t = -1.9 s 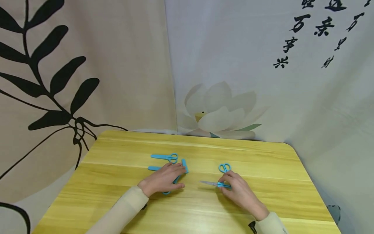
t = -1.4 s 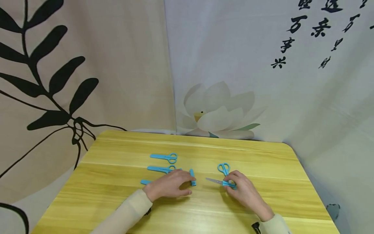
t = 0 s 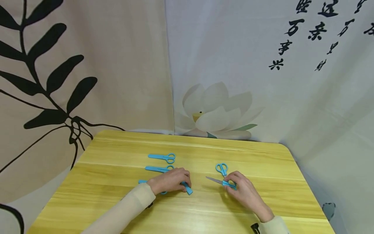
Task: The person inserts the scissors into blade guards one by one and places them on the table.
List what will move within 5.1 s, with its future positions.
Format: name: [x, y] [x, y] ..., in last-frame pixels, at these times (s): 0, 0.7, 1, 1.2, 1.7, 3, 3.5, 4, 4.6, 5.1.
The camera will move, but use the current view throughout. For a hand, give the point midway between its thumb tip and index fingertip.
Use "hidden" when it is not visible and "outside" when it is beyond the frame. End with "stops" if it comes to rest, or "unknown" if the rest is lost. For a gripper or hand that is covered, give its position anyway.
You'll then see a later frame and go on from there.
blue-handled scissors: [223, 183] [217, 182] [213, 183] [210, 185] [205, 186] [198, 183] [198, 183] [197, 183] [194, 182] [195, 180]
blue blade guard: [188, 189] [187, 182] [183, 181] [182, 182] [180, 183] [186, 182] [186, 182] [184, 182] stops
left hand: [186, 191] [186, 184] [182, 182] [182, 183] [180, 185] [185, 183] [185, 184] [183, 183] [181, 183] [183, 181]
right hand: [220, 185] [216, 184] [211, 186] [209, 188] [204, 188] [195, 183] [196, 184] [194, 184] [191, 183] [192, 181]

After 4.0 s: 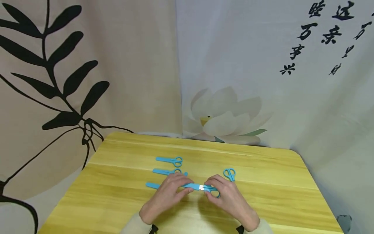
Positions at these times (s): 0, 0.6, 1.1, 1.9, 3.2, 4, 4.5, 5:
blue-handled scissors: [205, 188] [202, 186] [203, 185] [203, 186] [196, 186] [198, 185] [174, 177] [145, 164]
blue blade guard: [192, 187] [190, 186] [191, 183] [192, 184] [187, 184] [190, 184] [167, 175] [137, 163]
left hand: [191, 188] [189, 187] [191, 185] [192, 187] [188, 187] [189, 186] [167, 177] [139, 165]
right hand: [201, 189] [199, 187] [199, 186] [200, 187] [193, 187] [193, 185] [215, 179] [225, 179]

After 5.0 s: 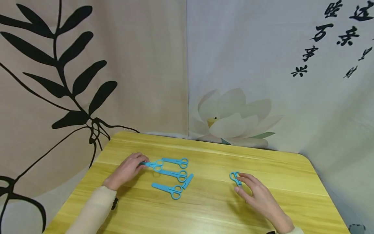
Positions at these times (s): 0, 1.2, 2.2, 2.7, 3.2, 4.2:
blue blade guard: [188, 181] [188, 181] [188, 181] [190, 179] [203, 183] [202, 191]
left hand: [145, 165] [149, 162] [184, 195] [187, 197] [202, 203] [198, 194]
right hand: [232, 182] [232, 183] [236, 183] [237, 184] [239, 184] [242, 185]

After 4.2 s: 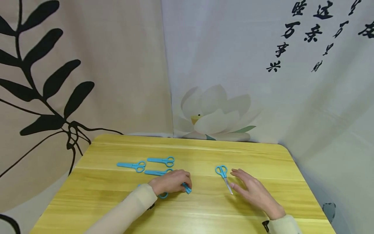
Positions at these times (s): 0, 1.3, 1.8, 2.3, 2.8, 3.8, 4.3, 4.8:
blue-handled scissors: [225, 179] [227, 176] [225, 176] [223, 176] [220, 177] [214, 184] [210, 186] [208, 185]
right hand: [227, 178] [228, 179] [221, 175] [220, 178] [218, 179] [211, 185] [207, 187] [205, 186]

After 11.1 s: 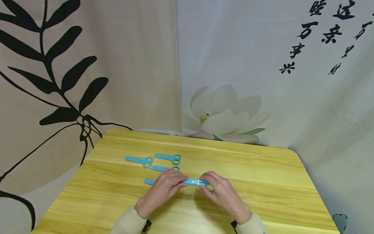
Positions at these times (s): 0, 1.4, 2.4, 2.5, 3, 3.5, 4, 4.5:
blue-handled scissors: [200, 183] [198, 185] [197, 184] [197, 184] [195, 186] [195, 186] [182, 185] [155, 183]
blue blade guard: [189, 181] [187, 183] [188, 183] [188, 183] [186, 184] [185, 185] [172, 183] [146, 181]
left hand: [185, 182] [183, 184] [185, 184] [185, 184] [183, 186] [182, 186] [170, 184] [144, 181]
right hand: [196, 184] [194, 186] [194, 185] [194, 185] [192, 187] [190, 187] [195, 178] [208, 176]

